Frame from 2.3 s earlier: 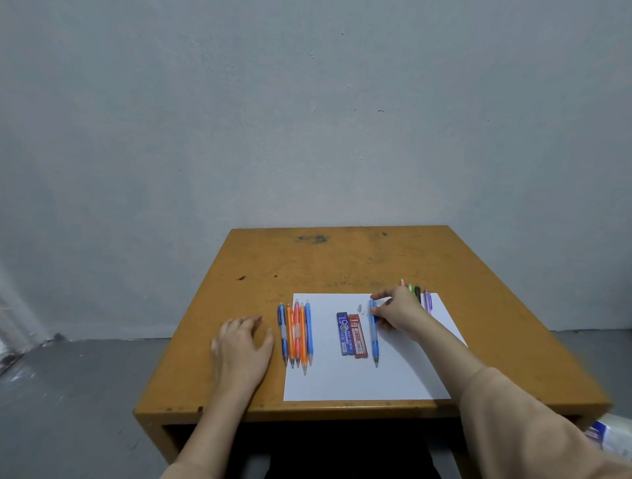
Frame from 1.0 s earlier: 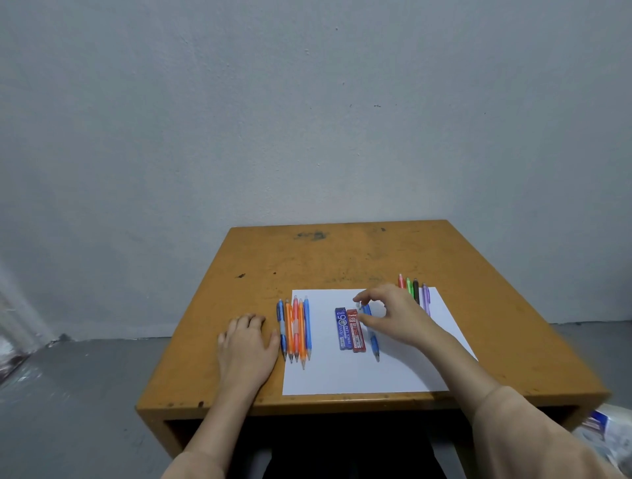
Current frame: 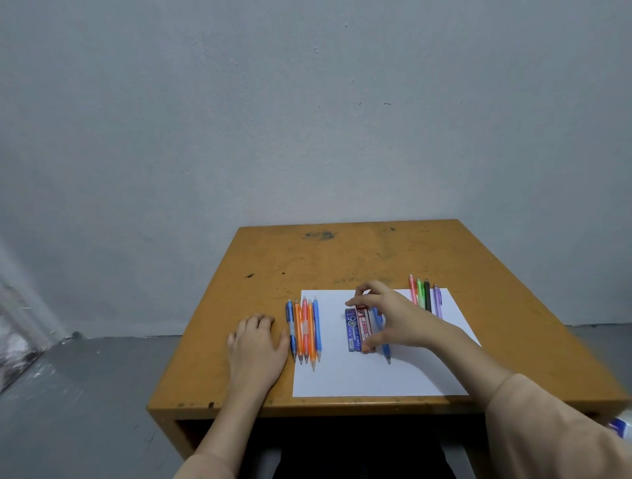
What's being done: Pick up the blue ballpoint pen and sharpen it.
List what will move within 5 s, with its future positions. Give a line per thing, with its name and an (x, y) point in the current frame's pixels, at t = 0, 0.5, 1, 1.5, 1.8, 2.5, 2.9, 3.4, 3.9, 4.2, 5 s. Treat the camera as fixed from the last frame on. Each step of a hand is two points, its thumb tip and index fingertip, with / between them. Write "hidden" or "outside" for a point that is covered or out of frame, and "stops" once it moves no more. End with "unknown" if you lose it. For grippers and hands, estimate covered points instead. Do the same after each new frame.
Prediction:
red pencil lead case: (364, 330) (370, 330) (368, 319) (356, 326) (350, 323) (355, 328) (350, 323) (370, 302) (355, 306) stops
left hand: (285, 322)/(271, 308) (287, 323)/(275, 309) (327, 344)/(323, 327) (358, 347)/(345, 322) (339, 335)/(339, 311) (343, 335)/(342, 311) (346, 332)/(345, 308) (348, 318)/(346, 302) (324, 298)/(355, 307) (316, 297)/(355, 314) (321, 300)/(358, 318)
right hand: (357, 341)/(344, 301) (366, 326)/(358, 306) (369, 315)/(367, 296) (370, 322)/(364, 299) (379, 320)/(366, 301) (394, 318)/(372, 311) (379, 320)/(369, 303) (372, 301)/(368, 281) (387, 306)/(349, 279) (389, 303)/(350, 265) (393, 308)/(354, 290)

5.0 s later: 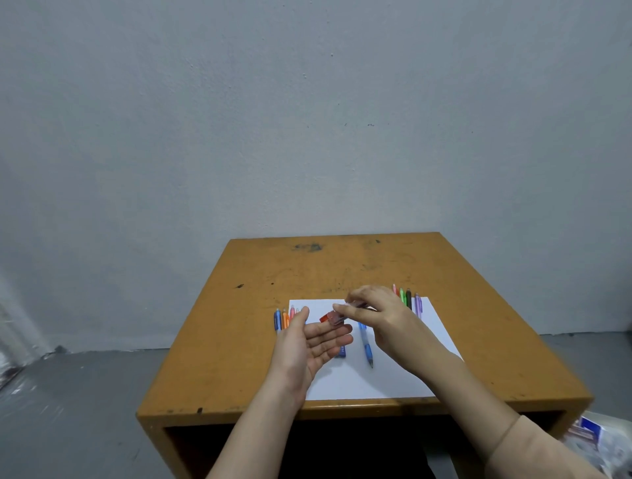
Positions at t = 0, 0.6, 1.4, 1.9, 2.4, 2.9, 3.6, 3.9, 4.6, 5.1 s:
red pencil lead case: (340, 314) (341, 315) (348, 311) (350, 309) (363, 306) (370, 307) (362, 305) (358, 308) (330, 310) (317, 330)
thin pencil lead: hidden hidden (339, 319) (338, 319) (326, 321) (308, 329) (302, 329) (302, 329) (301, 329) hidden
left hand: (306, 307)/(341, 323) (317, 312)/(343, 323) (336, 327)/(336, 320) (328, 323)/(330, 318) (309, 330)/(312, 327) (291, 343)/(291, 336) (284, 344)/(283, 337) (285, 344)/(282, 336) (283, 343)/(281, 336) (278, 340)/(275, 334)
right hand: (374, 315)/(337, 297) (378, 318)/(339, 303) (376, 315)/(342, 298) (375, 325)/(344, 300) (387, 316)/(356, 295) (369, 317)/(359, 284) (357, 318)/(355, 280) (352, 319)/(350, 290) (331, 308)/(327, 280) (314, 327)/(313, 297)

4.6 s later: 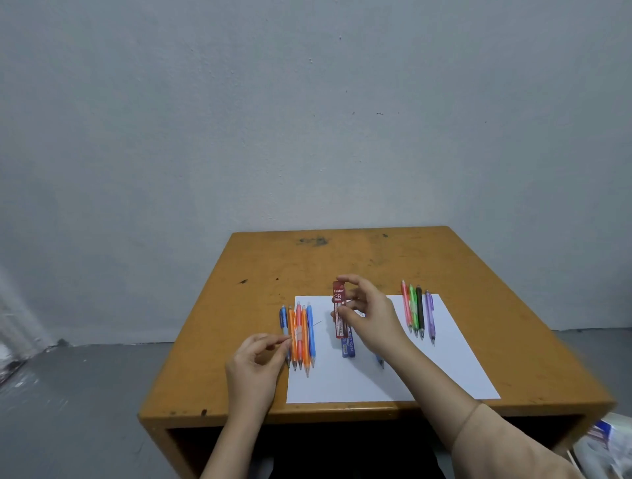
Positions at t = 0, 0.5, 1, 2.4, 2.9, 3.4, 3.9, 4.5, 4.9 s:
light blue mechanical pencil: (380, 359) (380, 359) (380, 359) (372, 325) (380, 323) (381, 322) (375, 325) (368, 326) (368, 326)
red pencil lead case: (340, 309) (325, 329) (326, 336) stops
thin pencil lead: (308, 328) hidden hidden hidden hidden (317, 324) (322, 324) (325, 329) (325, 330)
left hand: (290, 343)/(288, 335) (284, 340)/(282, 333) (285, 341)/(283, 332) (289, 343)/(286, 335) (289, 344)/(288, 335) (301, 332)/(299, 326) (303, 334)/(304, 327) stops
right hand: (340, 306)/(336, 277) (321, 326)/(320, 294) (322, 328)/(320, 302) (367, 323)/(374, 319) (376, 318)/(381, 303) (365, 316)/(359, 301) (357, 320)/(346, 307) (355, 324)/(344, 315) (355, 324)/(344, 316)

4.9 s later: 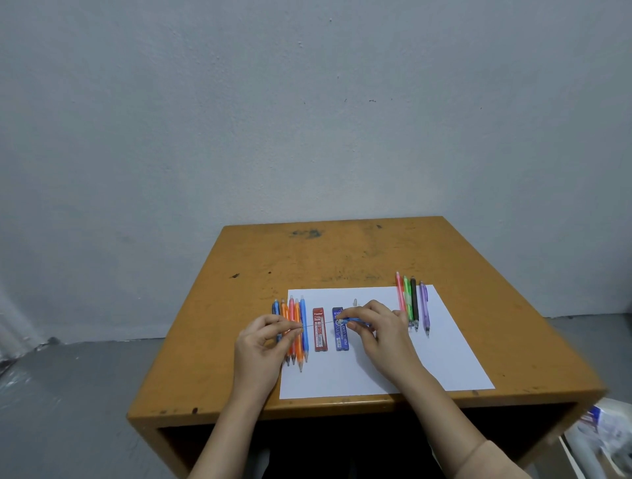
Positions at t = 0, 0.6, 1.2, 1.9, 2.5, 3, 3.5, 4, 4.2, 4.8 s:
light blue mechanical pencil: (359, 322) (359, 324) (359, 324) (357, 329) (348, 331) (346, 322) (339, 322) (332, 293) (332, 300) (313, 319)
left hand: (298, 333)/(300, 321) (299, 333)/(300, 322) (299, 334)/(300, 323) (301, 335)/(303, 325) (306, 336)/(304, 321) (307, 338)/(302, 312) (315, 343)/(308, 314) (317, 342)/(313, 312) (317, 340)/(310, 313) (310, 334)/(309, 318)
right hand: (348, 317)/(338, 309) (346, 319)/(334, 311) (347, 319)/(335, 311) (344, 324)/(332, 316) (326, 327)/(322, 320) (327, 316)/(322, 309) (319, 317)/(313, 309) (324, 291)/(318, 285) (325, 279)/(325, 270) (332, 295)/(331, 291)

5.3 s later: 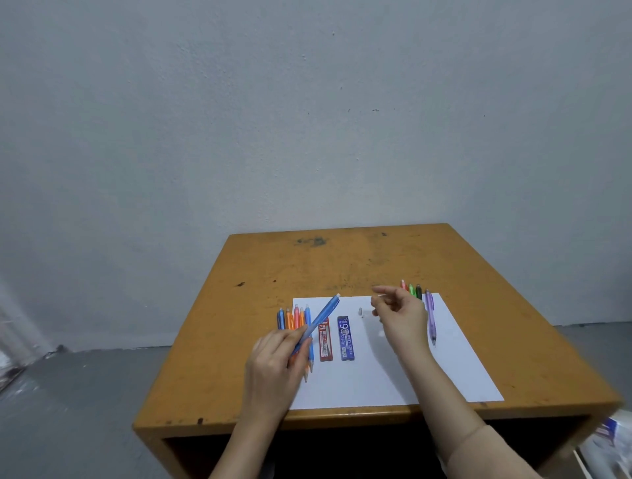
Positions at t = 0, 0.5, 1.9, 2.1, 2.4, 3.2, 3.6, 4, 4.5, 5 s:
small white pencil eraser: (362, 317) (362, 315) (350, 303) (349, 302) (349, 303) hidden hidden hidden hidden hidden
small clear pencil cap: (360, 312) (360, 312) (360, 312) (360, 312) (360, 312) (360, 312) (360, 312) (357, 310) (346, 294) (343, 297)
right hand: (376, 298)/(372, 290) (364, 308)/(365, 312) (352, 304)/(349, 302) (352, 304)/(349, 301) (350, 305)/(347, 302) (374, 300)/(360, 287) (365, 309)/(355, 300) (363, 307)/(355, 306) (351, 293)/(346, 284) (345, 297)/(340, 288)

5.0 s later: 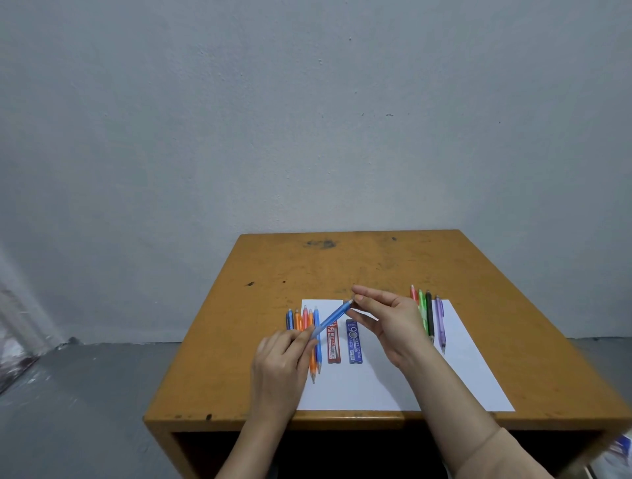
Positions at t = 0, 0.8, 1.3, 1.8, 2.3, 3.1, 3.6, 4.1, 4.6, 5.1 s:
light blue mechanical pencil: (326, 323) (332, 325) (361, 320) (375, 314) (378, 316) (381, 313) (374, 303) (368, 299) (396, 298) (409, 311)
left hand: (317, 339)/(310, 326) (321, 346)/(317, 330) (320, 318)/(333, 332) (315, 327)/(346, 345) (312, 328)/(347, 344) (320, 328)/(352, 341) (348, 342)/(347, 331) (349, 348)/(344, 334) (294, 336)/(283, 325) (284, 339)/(267, 322)
right hand: (355, 300)/(351, 291) (342, 311)/(338, 301) (384, 283)/(361, 283) (407, 278)/(394, 298) (411, 283)/(404, 306) (417, 278)/(405, 300) (390, 280)/(369, 276) (376, 279)/(386, 248) (396, 282)/(396, 259) (408, 290)/(408, 277)

